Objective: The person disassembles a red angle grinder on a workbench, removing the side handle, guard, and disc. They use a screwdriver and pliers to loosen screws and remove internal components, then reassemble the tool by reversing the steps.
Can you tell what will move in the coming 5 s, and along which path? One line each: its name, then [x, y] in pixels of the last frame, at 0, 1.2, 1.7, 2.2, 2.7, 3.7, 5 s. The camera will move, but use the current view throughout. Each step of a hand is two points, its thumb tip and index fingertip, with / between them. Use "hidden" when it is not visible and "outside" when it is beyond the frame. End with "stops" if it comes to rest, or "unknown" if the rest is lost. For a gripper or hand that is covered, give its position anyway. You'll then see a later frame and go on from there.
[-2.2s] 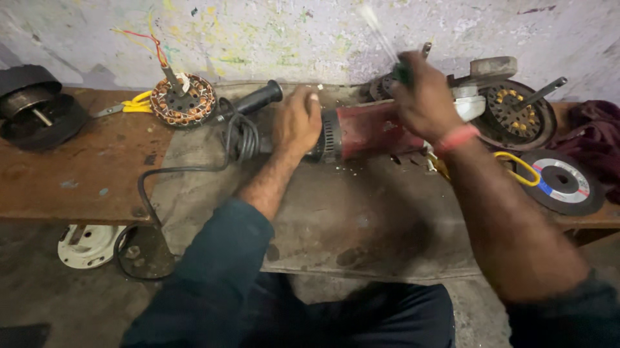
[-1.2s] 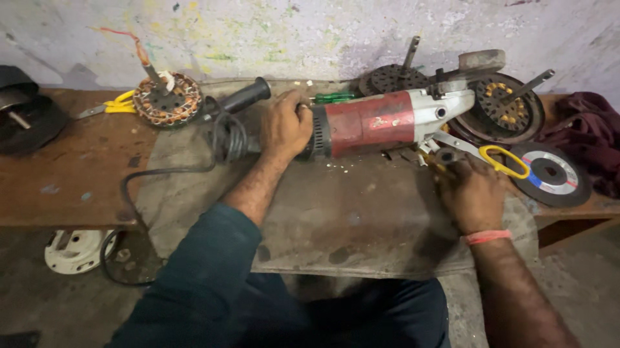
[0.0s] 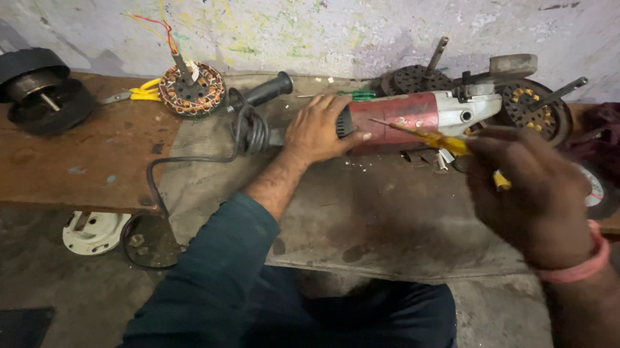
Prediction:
red angle grinder: [378, 123] [365, 125] [366, 125] [365, 135] stops
large yellow-handled screwdriver: [441, 141] hidden hidden hidden hidden hidden [391, 91]
left hand: [366, 138]/[349, 95] [361, 138]/[353, 97] [358, 141]/[356, 98] [362, 121]/[362, 115] [365, 126]/[363, 118] [357, 122]/[370, 110] [366, 122]/[363, 115]
right hand: [476, 159]/[485, 148] [364, 120]/[380, 98] [360, 133]/[382, 110] [361, 102]/[368, 95] [394, 82]/[382, 116] [387, 74]/[378, 112] [419, 68]/[390, 72]

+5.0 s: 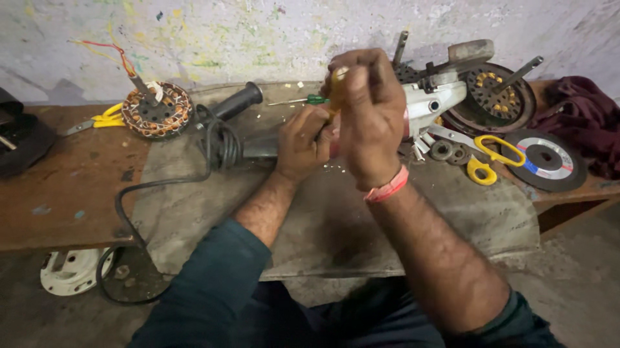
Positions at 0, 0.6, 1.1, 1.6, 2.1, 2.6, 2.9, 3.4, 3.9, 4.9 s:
red angle grinder: [336, 137] [342, 131] [343, 129] [352, 121] [354, 123] [355, 122] [355, 124] [353, 123] stops
large yellow-handled screwdriver: [337, 97] [342, 98] [348, 97] [338, 100] [344, 108] [344, 108] [340, 110] [333, 107] [342, 108] [400, 149]
left hand: [332, 124]/[328, 118] [334, 126]/[331, 116] [334, 126]/[333, 114] [336, 128]/[331, 115] [340, 136]/[331, 113] [329, 128]/[332, 108] [331, 129]/[332, 109] [336, 128]/[332, 117] [336, 132]/[331, 116] [330, 129]/[325, 124]
right hand: [362, 69]/[340, 76] [379, 64]/[342, 70] [382, 76]/[348, 71] [327, 117]/[343, 79] [328, 124]/[333, 98] [329, 126]/[330, 103] [321, 127]/[331, 110] [318, 128]/[331, 106] [323, 127]/[331, 108] [377, 133]/[381, 119]

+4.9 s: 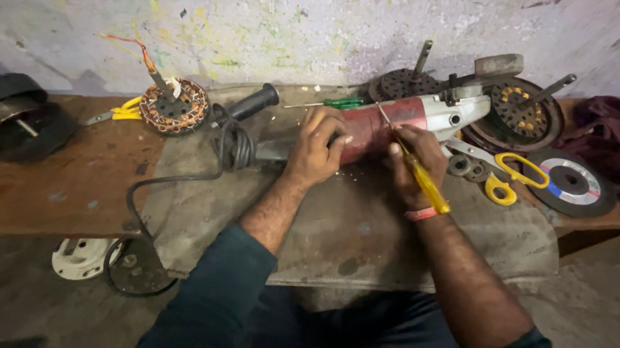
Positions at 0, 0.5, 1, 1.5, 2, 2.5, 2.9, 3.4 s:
large yellow-handled screwdriver: [414, 162] [399, 168] [399, 168] [400, 168] [441, 73] [411, 57] [418, 64] [368, 44]
left hand: [345, 137]/[340, 132] [302, 103]/[299, 105] [283, 122]/[278, 120] [338, 126]/[322, 88] [352, 151]/[326, 100] [350, 151]/[325, 100] [351, 148]/[326, 97] [356, 151]/[334, 102]
right hand: [392, 145]/[397, 131] [381, 148]/[387, 128] [382, 149]/[388, 130] [386, 147]/[390, 131] [396, 91]/[394, 86] [369, 89]/[371, 79] [371, 94]/[373, 86] [357, 92]/[362, 88]

